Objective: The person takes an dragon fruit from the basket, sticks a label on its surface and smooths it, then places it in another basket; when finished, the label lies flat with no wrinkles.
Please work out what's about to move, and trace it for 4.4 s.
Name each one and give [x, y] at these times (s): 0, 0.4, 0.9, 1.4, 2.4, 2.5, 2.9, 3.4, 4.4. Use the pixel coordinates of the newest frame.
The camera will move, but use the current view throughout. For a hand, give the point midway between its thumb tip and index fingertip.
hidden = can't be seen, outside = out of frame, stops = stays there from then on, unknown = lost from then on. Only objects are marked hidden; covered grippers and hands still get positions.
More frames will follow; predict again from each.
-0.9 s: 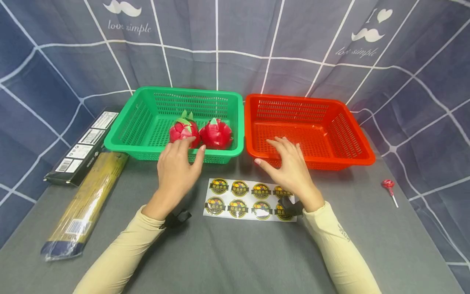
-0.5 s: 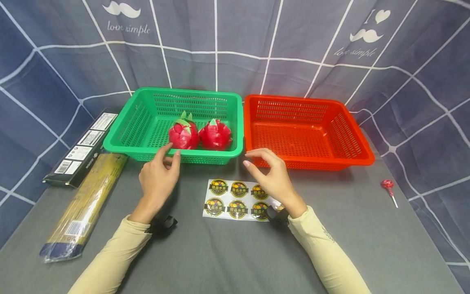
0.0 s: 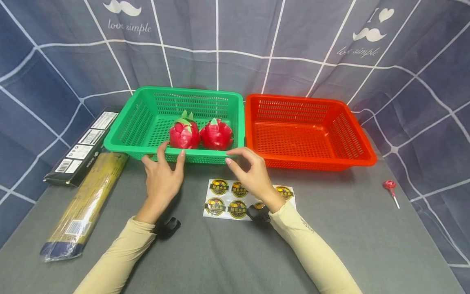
right hand: [225, 158] [214, 139] [212, 111] [208, 117] [204, 128] [202, 129] [200, 133] [202, 136] [203, 126]

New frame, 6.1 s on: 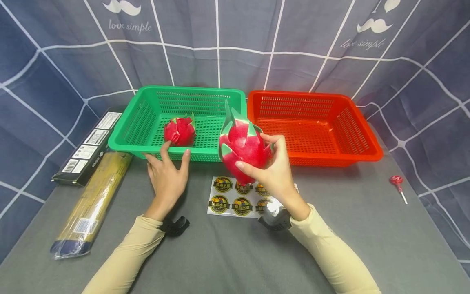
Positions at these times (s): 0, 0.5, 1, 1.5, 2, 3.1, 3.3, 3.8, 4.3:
red dragon fruit with green tips: [244, 149] [267, 193] [266, 225] [264, 232] [259, 232] stops
right hand: [249, 148] [273, 196] [272, 231] [265, 237] [261, 240] [290, 202] [285, 186] [254, 173] [232, 174]

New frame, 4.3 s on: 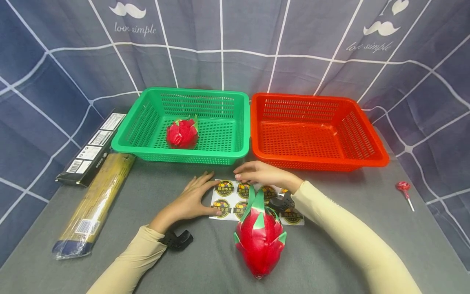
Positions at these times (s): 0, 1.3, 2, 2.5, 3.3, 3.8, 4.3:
round black and gold label: [225, 189] [225, 189] [226, 189] [232, 190] [260, 200] [266, 235] [267, 251]
right hand: [234, 177] [224, 183] [226, 187] [231, 187] [259, 199] [266, 231] [266, 248]

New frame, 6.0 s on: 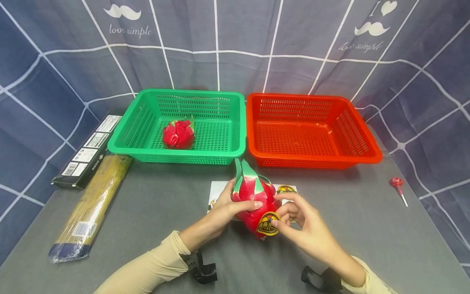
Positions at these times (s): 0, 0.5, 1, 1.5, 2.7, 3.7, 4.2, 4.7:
left hand: [252, 190] [252, 191] [252, 191] [255, 193] [255, 195] [254, 195] [255, 198] [255, 200]
right hand: [271, 214] [268, 213] [271, 205] [276, 199] [278, 200] [271, 205] [267, 209] [267, 210]

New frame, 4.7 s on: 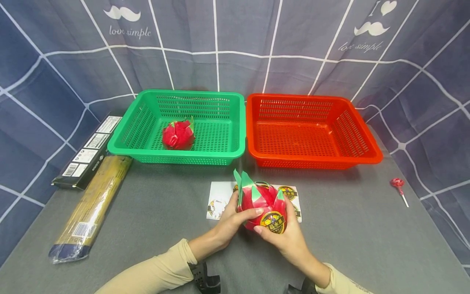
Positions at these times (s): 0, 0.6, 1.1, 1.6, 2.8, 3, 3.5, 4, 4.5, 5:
red dragon fruit with green tips: [262, 208] [261, 212] [260, 213] [260, 214] [277, 214] [286, 202] [303, 148] [288, 115] [273, 123] [271, 130]
round black and gold label: [272, 223] [268, 227] [266, 230] [266, 232] [292, 238] [303, 227] [314, 169] [294, 119] [275, 123] [273, 130]
left hand: [254, 201] [254, 200] [255, 202] [256, 203] [243, 174] [251, 162] [262, 147] stops
right hand: [266, 211] [269, 206] [266, 213] [263, 217] [286, 217] [299, 206] [317, 150] [296, 107] [278, 114] [275, 121]

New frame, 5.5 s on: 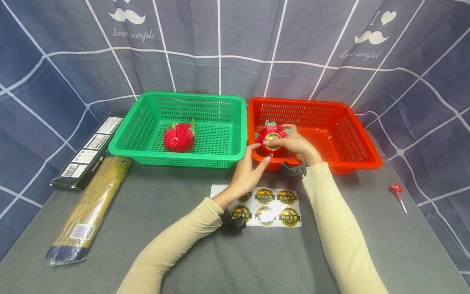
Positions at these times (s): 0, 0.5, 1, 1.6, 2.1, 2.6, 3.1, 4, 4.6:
left hand: [264, 151] [264, 151] [263, 151] [241, 166] [172, 153] [150, 148] stops
right hand: [274, 132] [275, 130] [286, 123] [286, 121] [250, 144] [209, 156] [177, 131] [181, 117] [184, 125]

